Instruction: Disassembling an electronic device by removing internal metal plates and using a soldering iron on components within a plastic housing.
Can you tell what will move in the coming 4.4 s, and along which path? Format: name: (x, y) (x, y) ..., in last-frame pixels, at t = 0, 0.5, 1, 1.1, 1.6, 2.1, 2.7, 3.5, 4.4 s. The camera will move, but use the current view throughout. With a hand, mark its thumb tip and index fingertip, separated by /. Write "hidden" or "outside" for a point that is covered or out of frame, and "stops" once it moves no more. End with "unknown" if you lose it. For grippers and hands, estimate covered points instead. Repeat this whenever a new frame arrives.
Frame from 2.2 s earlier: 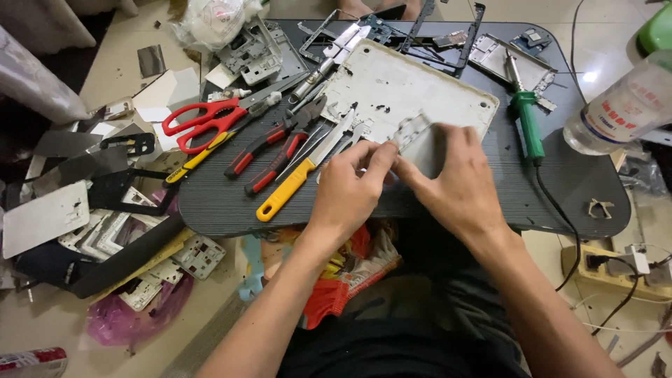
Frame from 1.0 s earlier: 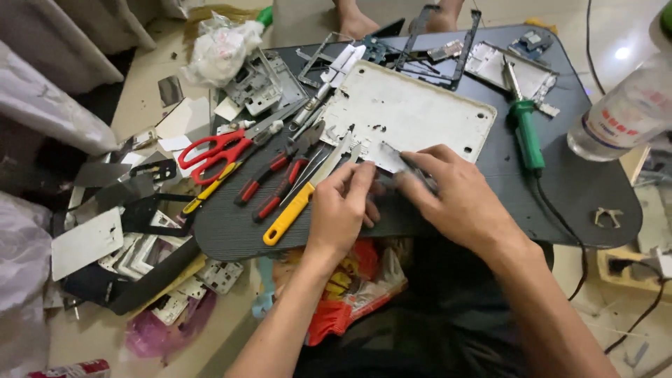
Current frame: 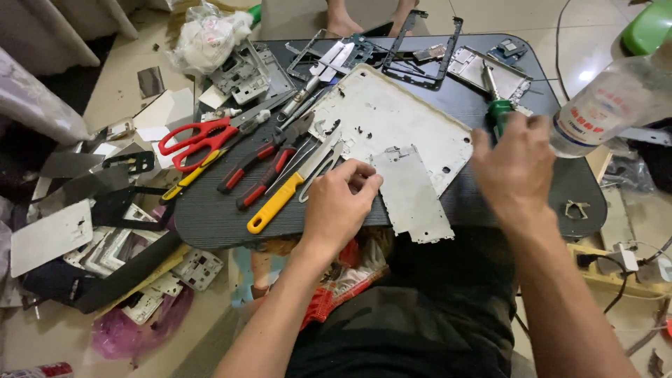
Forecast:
thin grey metal plate: (412, 194) (412, 194) (406, 193) (408, 194) (423, 174) stops
green soldering iron: (500, 111) (443, 127) (343, 158) (353, 162) (366, 177) (363, 182) (373, 181) (383, 189) (377, 188)
left hand: (379, 178)/(376, 180) (377, 163)/(382, 173) (357, 170)/(364, 191) (364, 176)/(362, 201) (381, 186)/(365, 225) (373, 191)/(356, 225) (383, 189)/(365, 204) (389, 201)/(369, 206) (384, 197)/(366, 205)
right hand: (474, 130)/(508, 121) (434, 154)/(449, 156) (398, 178)/(449, 168) (397, 184)/(443, 165) (414, 157)/(430, 157) (409, 162)/(426, 162) stops

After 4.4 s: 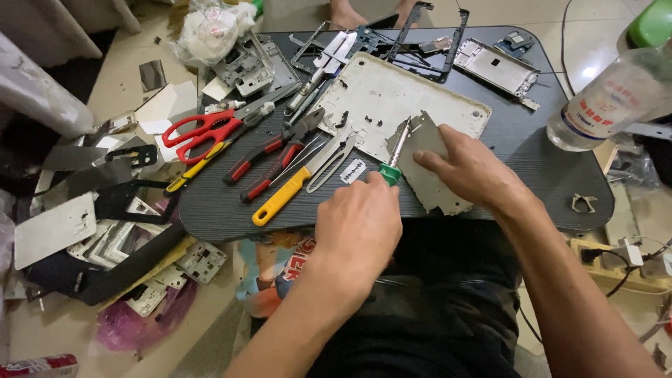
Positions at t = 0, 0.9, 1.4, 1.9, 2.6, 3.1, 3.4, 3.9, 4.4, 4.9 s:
green soldering iron: (388, 175) (396, 180) (397, 180) (381, 172) (384, 171) (376, 168) (373, 169) (371, 169) (373, 170) (362, 183)
left hand: (391, 189)/(372, 198) (393, 199)/(380, 205) (392, 198)/(381, 205) (388, 186)/(363, 194) (388, 190)/(366, 196) (380, 182)/(360, 193) (378, 184)/(357, 194) (376, 182)/(356, 195) (379, 182)/(359, 198) (373, 205)/(355, 222)

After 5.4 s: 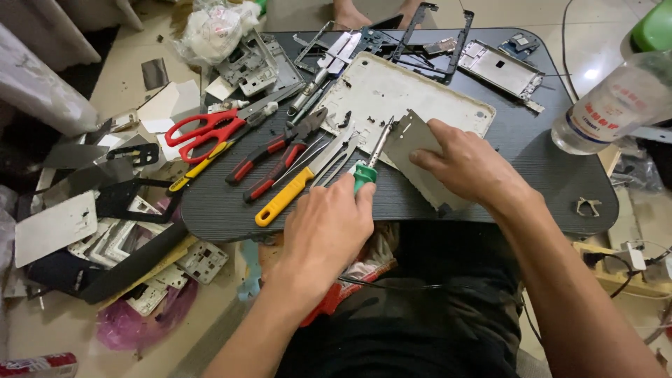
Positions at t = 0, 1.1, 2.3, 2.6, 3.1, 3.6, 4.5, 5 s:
thin grey metal plate: (425, 162) (425, 162) (432, 163) (431, 149) (439, 147) stops
green soldering iron: (364, 174) (370, 175) (371, 181) (361, 179) (373, 189) (378, 186) (382, 185) (381, 160)
left hand: (372, 187)/(354, 204) (376, 187)/(361, 210) (373, 192)/(365, 215) (364, 196)/(360, 209) (377, 196)/(371, 217) (377, 192)/(371, 221) (380, 190)/(376, 213) (386, 204)/(399, 172)
right hand: (414, 155)/(428, 149) (411, 156)/(428, 151) (418, 157)/(441, 137) (443, 129)/(435, 112) (448, 127)/(446, 124) stops

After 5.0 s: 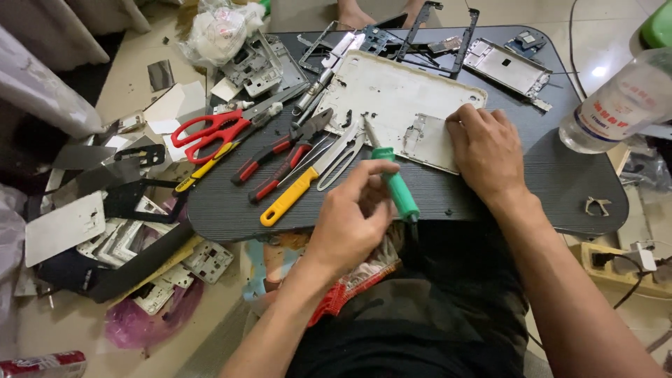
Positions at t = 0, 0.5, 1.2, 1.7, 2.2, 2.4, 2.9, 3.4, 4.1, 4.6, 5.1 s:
green soldering iron: (385, 160) (387, 161) (392, 170) (409, 176) (416, 173) (421, 169) (417, 169) (421, 171) (418, 172) (417, 170) (414, 157)
left hand: (391, 204)/(404, 171) (401, 186)/(387, 173) (398, 185)/(394, 182) (421, 195)/(411, 197) (429, 189)/(418, 200) (434, 184)/(422, 198) (431, 187)/(420, 198) (436, 191)/(424, 201) (431, 189)/(420, 201) (433, 188)/(420, 198) (427, 167)/(422, 178)

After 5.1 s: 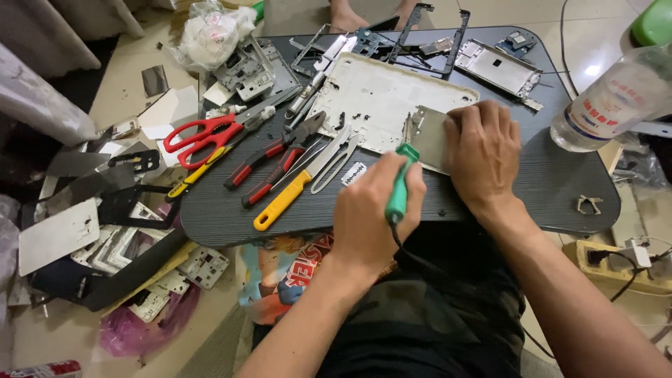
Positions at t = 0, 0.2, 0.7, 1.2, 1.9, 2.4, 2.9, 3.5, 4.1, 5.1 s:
green soldering iron: (406, 156) (408, 160) (391, 152) (388, 158) (381, 155) (384, 164) (391, 163) (397, 166) (402, 165) (395, 163)
left hand: (419, 167)/(415, 178) (422, 173)/(414, 181) (387, 158)/(392, 170) (382, 163)/(391, 174) (383, 168)/(386, 172) (387, 179)/(385, 179) (401, 179)/(397, 177) (415, 188)/(407, 182) (413, 183)/(406, 186) (399, 176)/(396, 183)

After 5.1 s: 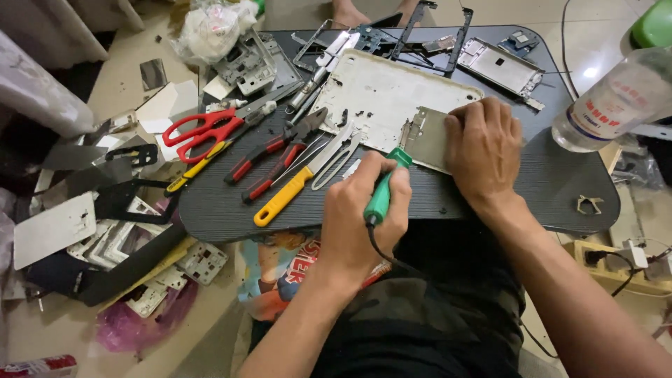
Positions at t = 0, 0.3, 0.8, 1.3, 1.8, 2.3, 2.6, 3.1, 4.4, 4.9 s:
green soldering iron: (398, 160) (398, 158) (399, 156) (399, 165) (399, 164) (361, 162) (358, 160) (357, 144) (354, 176) (352, 175)
left hand: (403, 173)/(399, 180) (404, 168)/(402, 176) (398, 164)/(400, 176) (408, 180)/(406, 181) (405, 179)/(401, 179) (339, 164)/(346, 174) (335, 163)/(344, 169) (333, 136)/(342, 148) (332, 172)/(345, 178) (331, 173)/(343, 181)
right hand: (451, 117)/(458, 122) (453, 115)/(459, 122) (452, 117)/(460, 123) (453, 117)/(458, 124) (451, 117)/(460, 123) (449, 117)/(461, 125) (450, 117)/(462, 125) (457, 116)/(467, 124) (423, 162)/(442, 125) (424, 162)/(442, 125)

